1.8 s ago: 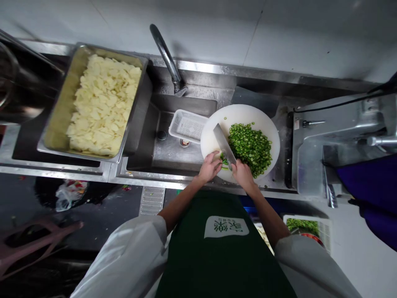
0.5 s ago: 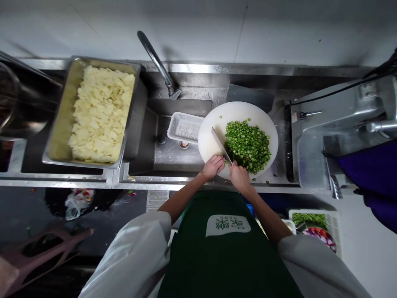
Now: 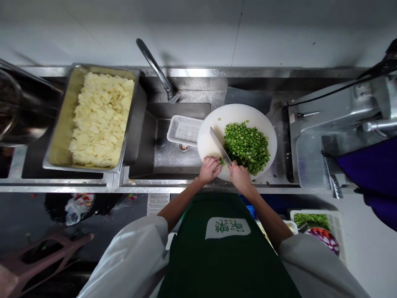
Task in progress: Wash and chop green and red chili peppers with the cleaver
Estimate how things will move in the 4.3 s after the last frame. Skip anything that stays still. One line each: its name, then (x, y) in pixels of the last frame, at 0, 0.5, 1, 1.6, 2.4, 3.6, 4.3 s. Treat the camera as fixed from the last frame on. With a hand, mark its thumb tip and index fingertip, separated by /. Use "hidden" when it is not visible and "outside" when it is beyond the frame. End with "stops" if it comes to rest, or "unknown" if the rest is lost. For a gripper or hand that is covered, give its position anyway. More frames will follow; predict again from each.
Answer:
bunch of green chili ends: (221, 161) (222, 162) (220, 163) (217, 162) (214, 160) stops
left hand: (222, 165)/(223, 162) (222, 164)/(225, 162) (217, 166)/(219, 164) (217, 167)/(219, 166) (215, 165)/(218, 164) (213, 163)/(216, 161) (215, 161)/(219, 159)

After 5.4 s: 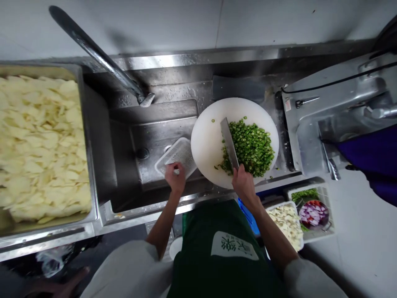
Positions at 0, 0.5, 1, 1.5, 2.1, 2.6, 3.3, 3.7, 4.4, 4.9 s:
steel cleaver with black handle: (230, 144) (225, 141) (222, 140) (205, 160) (280, 148) (279, 147) (285, 167) (276, 170) (261, 185) (251, 192)
left hand: (182, 165)/(184, 163) (225, 167)/(226, 167) (222, 166)/(222, 166) (244, 189)/(257, 163) (233, 154)/(223, 139) (165, 155)/(164, 150) (188, 175)/(188, 167) (255, 172)/(239, 158) (262, 171)/(255, 157) (258, 182)/(256, 168)
right hand: (235, 169)/(236, 171) (233, 167)/(235, 167) (230, 165)/(231, 166) (247, 175)/(245, 173) (288, 175)/(289, 167) (282, 174)/(280, 169) (287, 185)/(287, 192) (276, 189)/(276, 193) (256, 191)/(256, 193) (243, 200)/(243, 204)

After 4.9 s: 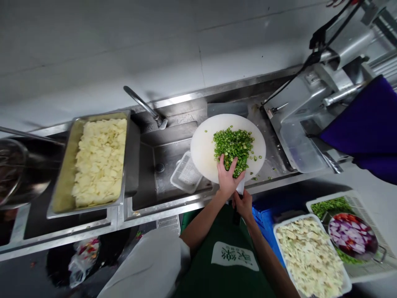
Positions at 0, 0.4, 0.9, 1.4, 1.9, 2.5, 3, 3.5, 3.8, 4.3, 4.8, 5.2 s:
steel cleaver with black handle: (240, 183) (203, 194) (193, 193) (269, 172) (243, 161) (243, 145) (265, 165) (236, 172) (235, 180) (211, 191) (214, 191) (257, 142)
chopped green chili peppers: (233, 147) (195, 169) (223, 146) (223, 146) (223, 146) (229, 144) (230, 149) (228, 145) (228, 146) (201, 171) (223, 143) (223, 143)
left hand: (243, 171)/(238, 158) (202, 182)/(195, 171) (185, 167)/(184, 165) unknown
right hand: (233, 189)/(236, 196) (195, 203)/(200, 210) (196, 210)/(198, 215) (266, 196)/(267, 201) (241, 184)/(244, 186) (251, 168)/(250, 166) (263, 178)/(268, 186) (228, 184)/(232, 192) (227, 189)/(230, 197) (205, 204)/(209, 211) (223, 215)/(227, 221) (261, 162)/(264, 163)

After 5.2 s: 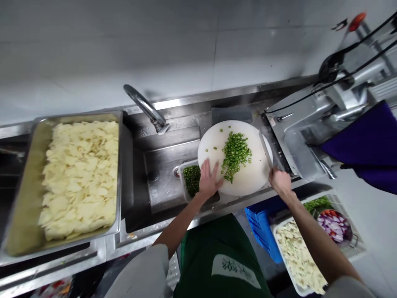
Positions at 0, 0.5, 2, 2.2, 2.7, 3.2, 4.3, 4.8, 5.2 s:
steel cleaver with black handle: (266, 151) (246, 144) (240, 181) (239, 186) (222, 196) (226, 197) (235, 160) (216, 180) (214, 183)
chopped green chili peppers: (236, 153) (236, 153) (231, 158) (229, 158) (212, 182) (194, 178) stops
left hand: (224, 179)/(218, 164) (217, 147)/(212, 137) (243, 175)/(237, 161) (240, 179)/(237, 167) (223, 191)/(215, 181) (186, 171)/(186, 169) (242, 161)/(238, 149) (218, 179)/(214, 171) (198, 181)/(195, 170)
right hand: (271, 172)/(273, 172) (262, 165)/(262, 165) (235, 194)/(239, 202) (233, 200)/(237, 208) (224, 217)/(226, 221) (238, 223)/(240, 227) (235, 177)/(241, 180) (222, 206)/(224, 211) (221, 211)/(221, 217)

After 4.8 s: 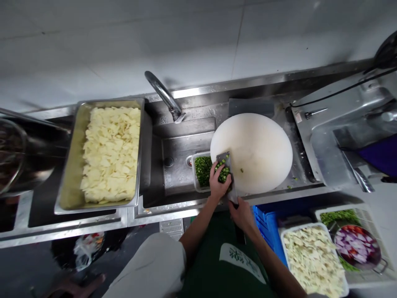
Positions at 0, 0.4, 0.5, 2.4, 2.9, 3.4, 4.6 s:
steel cleaver with black handle: (226, 175) (223, 178) (221, 177) (249, 152) stops
small white plastic basket: (203, 171) (203, 171) (203, 171) hidden hidden (169, 207) (341, 287)
chopped green chili peppers: (204, 170) (204, 170) (204, 170) hidden hidden (174, 206) outside
left hand: (228, 175)/(225, 166) (208, 173)/(206, 162) (224, 178)/(221, 163) unknown
right hand: (229, 202)/(231, 207) (227, 206)/(227, 212) (224, 206)/(225, 212) (276, 188)/(277, 181) (273, 191)/(270, 189) (276, 187)/(275, 187) outside

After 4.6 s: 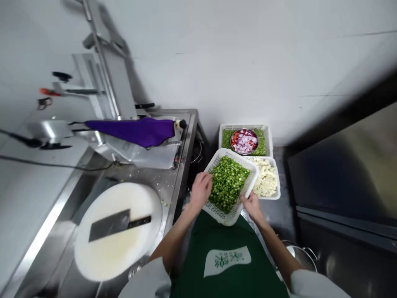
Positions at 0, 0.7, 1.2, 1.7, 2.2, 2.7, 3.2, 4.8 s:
steel cleaver with black handle: (112, 225) hidden hidden hidden hidden hidden hidden (108, 217)
small white plastic basket: (228, 186) (243, 186) (271, 198) (261, 191) (254, 150) (256, 140) (256, 140) hidden
chopped green chili peppers: (228, 183) (244, 184) (266, 195) (257, 192) (254, 149) hidden hidden hidden
metal bowl of onions and red peppers: (244, 142) (244, 142) (244, 142) (244, 141) (236, 125) (244, 137) (245, 138) hidden
left hand: (211, 179)/(214, 176) (249, 163)/(250, 167) (231, 147)/(230, 147) (231, 143)/(231, 143) (221, 128)/(220, 130) (230, 134)/(229, 136) (233, 131)/(231, 131) outside
right hand: (242, 198)/(243, 197) (248, 197)/(249, 200) (264, 208)/(265, 213) (255, 200)/(255, 208) (253, 155)/(252, 158) (255, 150)/(246, 150) (248, 159)/(243, 162) (139, 214)/(140, 206)

